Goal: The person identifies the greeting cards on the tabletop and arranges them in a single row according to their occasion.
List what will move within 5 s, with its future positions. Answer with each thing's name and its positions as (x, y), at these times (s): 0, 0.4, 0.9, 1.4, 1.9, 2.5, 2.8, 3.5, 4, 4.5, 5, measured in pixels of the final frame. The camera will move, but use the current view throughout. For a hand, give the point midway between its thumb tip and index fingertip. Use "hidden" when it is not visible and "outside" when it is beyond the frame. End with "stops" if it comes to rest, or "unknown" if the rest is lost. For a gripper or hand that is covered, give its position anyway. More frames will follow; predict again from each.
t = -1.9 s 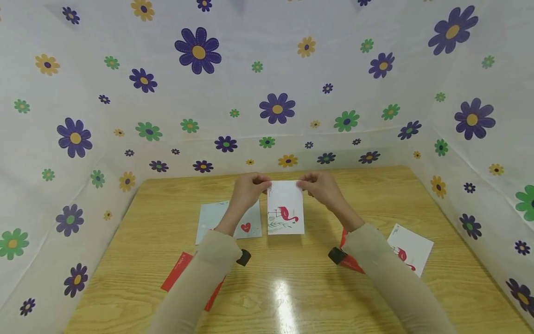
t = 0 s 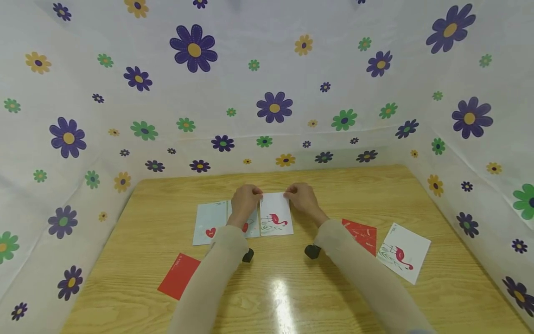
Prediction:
left hand: (264, 194) (263, 196) (262, 196) (262, 197) (262, 197) (262, 188) (265, 185) (291, 192) (321, 202) (351, 213) (370, 224)
right hand: (287, 193) (286, 194) (285, 195) (285, 194) (285, 193) (291, 189) (301, 189) (333, 203) (363, 212) (393, 222) unknown

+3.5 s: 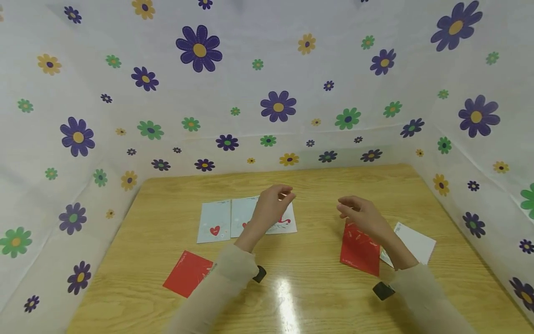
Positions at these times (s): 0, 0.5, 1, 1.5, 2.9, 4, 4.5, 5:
white flamingo card: (412, 248) (412, 248) (412, 248) (412, 248) (402, 253) (388, 239) (354, 222) (333, 213)
left hand: (295, 191) (325, 201) (355, 213) (375, 223) (381, 228) (367, 209) (339, 193) (319, 186)
right hand: (337, 202) (367, 211) (397, 221) unknown

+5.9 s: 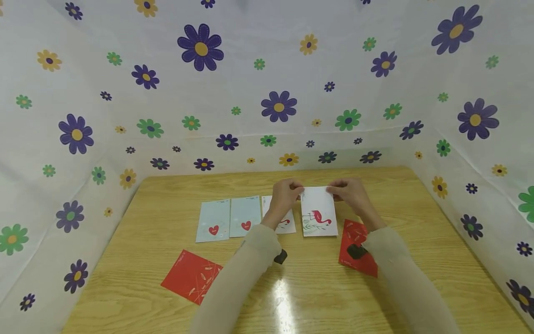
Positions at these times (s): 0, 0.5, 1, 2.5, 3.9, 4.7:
left hand: (304, 188) (300, 188) (297, 191) (294, 194) (290, 196) (315, 195)
right hand: (327, 188) (323, 189) (320, 193) (317, 194) (323, 191) (355, 195)

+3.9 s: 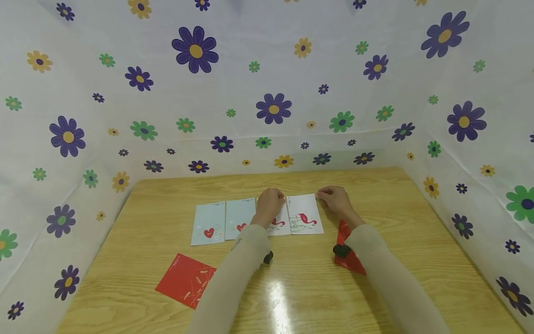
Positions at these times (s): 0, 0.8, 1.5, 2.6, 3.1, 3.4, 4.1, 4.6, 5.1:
red card with wheat pattern: (349, 250) (349, 250) (349, 250) (356, 246) (356, 245) (359, 245) (373, 250) (367, 245) (365, 231)
left hand: (285, 197) (310, 196) (335, 210) (337, 245) (331, 258) (336, 256) (345, 241) (349, 239) (341, 220)
right hand: (318, 192) (349, 196) (365, 214) (366, 246) (362, 260) (361, 260) (352, 243) (361, 230) (367, 214)

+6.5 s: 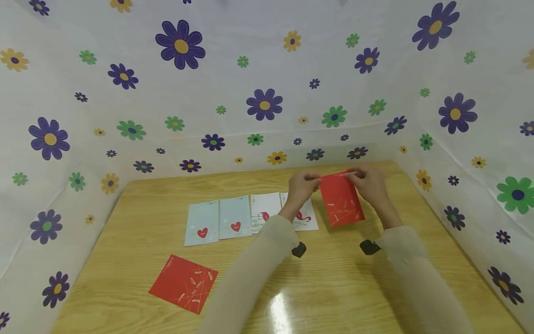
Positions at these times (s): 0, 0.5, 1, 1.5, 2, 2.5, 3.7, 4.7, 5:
red card with wheat pattern: (342, 199) (335, 203) (332, 205) stops
left hand: (321, 178) (317, 184) (315, 186) (313, 188) (312, 189) (312, 189) (311, 191) (292, 186) (265, 190)
right hand: (346, 173) (340, 179) (339, 185) (337, 189) (337, 191) (337, 191) (337, 191) (339, 186) (338, 185)

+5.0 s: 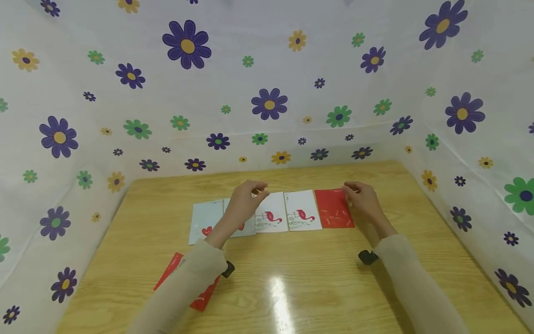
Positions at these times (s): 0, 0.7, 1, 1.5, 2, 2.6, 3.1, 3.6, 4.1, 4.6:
red card with wheat pattern: (185, 282) (185, 282) (185, 282) (185, 282) (185, 282) (185, 282) (188, 283) (190, 287) (192, 290) (201, 291)
left hand: (270, 189) (208, 209) (190, 216) (178, 237) (176, 255) (170, 278) (170, 283) (173, 285) (172, 280) (180, 266)
right hand: (343, 185) (303, 202) (283, 215) (253, 234) (227, 252) (195, 261) (181, 265) (184, 266) (192, 264) (206, 254)

